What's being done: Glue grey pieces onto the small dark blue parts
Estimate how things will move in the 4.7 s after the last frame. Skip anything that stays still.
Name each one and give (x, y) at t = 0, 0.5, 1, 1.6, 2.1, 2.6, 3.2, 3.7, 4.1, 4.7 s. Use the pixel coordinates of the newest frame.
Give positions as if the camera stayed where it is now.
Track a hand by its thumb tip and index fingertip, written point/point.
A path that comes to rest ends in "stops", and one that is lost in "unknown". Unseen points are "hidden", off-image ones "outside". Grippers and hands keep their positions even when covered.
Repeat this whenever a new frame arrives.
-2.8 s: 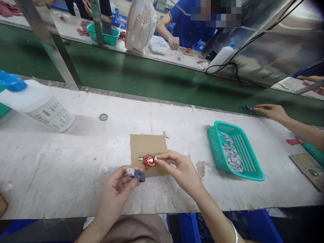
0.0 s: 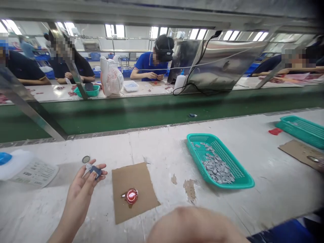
small dark blue part with grey end: (95, 171) (119, 137) (124, 116) (120, 120) stops
small dark blue part with grey end: (193, 115) (193, 115) (193, 115) (193, 115) (193, 115) (180, 119) (161, 124) (119, 163) (114, 167) (110, 167)
small grey piece: hidden hidden hidden hidden hidden (198, 144) (161, 151) (163, 152) (165, 152) (137, 172)
left hand: (97, 169)/(93, 160) (104, 140)/(99, 135) (109, 125)/(108, 122) (135, 121)/(136, 119) (165, 122)/(168, 117) (169, 123)/(171, 121) (141, 132)/(142, 130) (120, 167)/(119, 164) (121, 171)/(121, 169) (120, 171)/(120, 169)

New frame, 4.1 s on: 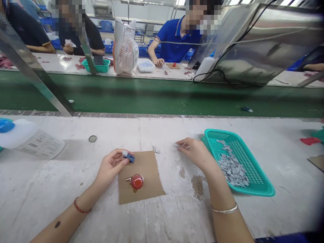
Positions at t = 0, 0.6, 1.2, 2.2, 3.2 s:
small grey piece: (177, 144) (147, 161) (137, 182) (140, 159) (134, 163)
right hand: (180, 147)/(176, 144) (150, 161)/(147, 162) (140, 181)/(137, 187) (142, 161)/(139, 161) (133, 162)/(134, 160)

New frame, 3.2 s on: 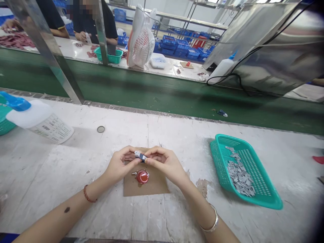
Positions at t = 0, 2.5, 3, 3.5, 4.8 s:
small dark blue part with grey end: (141, 156) (116, 99) (111, 99) stops
small dark blue part with grey end: (222, 113) (222, 113) (222, 113) (204, 104) (108, 135)
left hand: (141, 157)/(141, 155) (134, 100)/(132, 96) (156, 101)/(157, 97) (184, 111)/(188, 106) (122, 138)/(125, 133)
right hand: (145, 158)/(145, 156) (319, 142)/(279, 129) (221, 146)/(224, 147) (228, 151)/(219, 150) unknown

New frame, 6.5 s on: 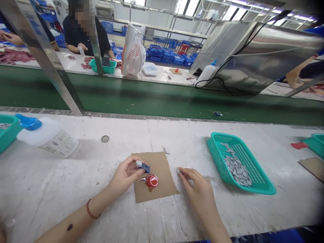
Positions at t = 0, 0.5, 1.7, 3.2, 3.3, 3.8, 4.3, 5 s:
small dark blue part with grey end: (143, 166) (142, 166) (145, 168) (137, 166) (134, 165) (129, 144) (121, 110) (109, 108)
small grey piece: (178, 171) (156, 179) (152, 168) (139, 167) (139, 166) hidden hidden hidden
left hand: (145, 168)/(143, 166) (144, 168)/(143, 164) (146, 170)/(144, 167) (141, 168)/(139, 166) (141, 169)/(140, 165) (145, 142)/(137, 141) (133, 111)/(131, 109) (123, 111)/(123, 105)
right hand: (181, 172)/(178, 169) (160, 180)/(153, 181) (152, 169)/(151, 166) (141, 160)/(136, 160) (141, 160)/(137, 157) (212, 153)/(202, 151) unknown

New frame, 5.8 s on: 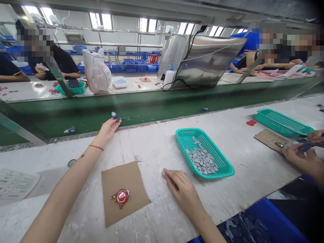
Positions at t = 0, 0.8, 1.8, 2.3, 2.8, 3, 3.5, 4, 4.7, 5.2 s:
small dark blue part with grey end: (115, 117) (82, 182) (83, 184) (83, 186) (79, 186) (78, 186) (61, 196) (59, 199) (82, 169) (88, 127)
small grey piece: (164, 173) (120, 193) (118, 192) (111, 180) (105, 180) (105, 180) (96, 186) (96, 187) hidden hidden
left hand: (118, 121)/(120, 119) (104, 180)/(105, 177) (104, 181)/(107, 177) (104, 182)/(108, 178) (104, 182)/(108, 178) (104, 182)/(108, 177) (94, 187)/(98, 185) (94, 188)/(100, 184) (91, 160)/(95, 158) (92, 129)/(90, 126)
right hand: (169, 177)/(163, 173) (125, 192)/(119, 195) (120, 190)/(116, 193) (113, 179)/(111, 179) (106, 180)/(103, 180) (104, 181)/(103, 179) (92, 175)/(93, 179) (89, 175)/(88, 182) (179, 151)/(175, 152) (191, 151)/(191, 153)

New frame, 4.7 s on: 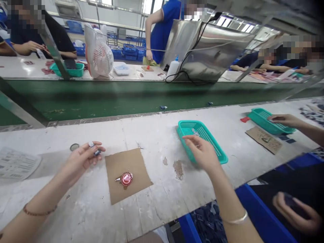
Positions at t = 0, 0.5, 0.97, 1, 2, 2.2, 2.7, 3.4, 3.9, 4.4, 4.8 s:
small dark blue part with grey end: (95, 150) (92, 112) (94, 107) (93, 107) (68, 112) stops
small dark blue part with grey end: (164, 107) (164, 107) (164, 107) (164, 107) (150, 101) (141, 112) (106, 157) (104, 161) stops
small grey piece: hidden hidden (153, 140) (151, 138) (148, 137) (148, 138) (132, 163) (128, 173) (125, 175) (121, 156) (119, 159)
left hand: (100, 144)/(101, 142) (95, 114)/(93, 111) (96, 110)/(96, 108) (99, 110)/(99, 108) (143, 105)/(145, 105) (133, 116)/(137, 116) (112, 155)/(112, 151) (113, 159)/(114, 154) (115, 159)/(116, 155) (118, 162)/(119, 158) (118, 162)/(120, 159)
right hand: (185, 140)/(180, 140) (193, 141)/(192, 143) (155, 140)/(152, 140) (153, 139)/(151, 139) (151, 138)/(147, 138) (151, 138)/(147, 140) (137, 161)/(133, 163) (131, 173)/(126, 175) (129, 173)/(124, 176) (123, 156)/(121, 157) (122, 158)/(119, 160)

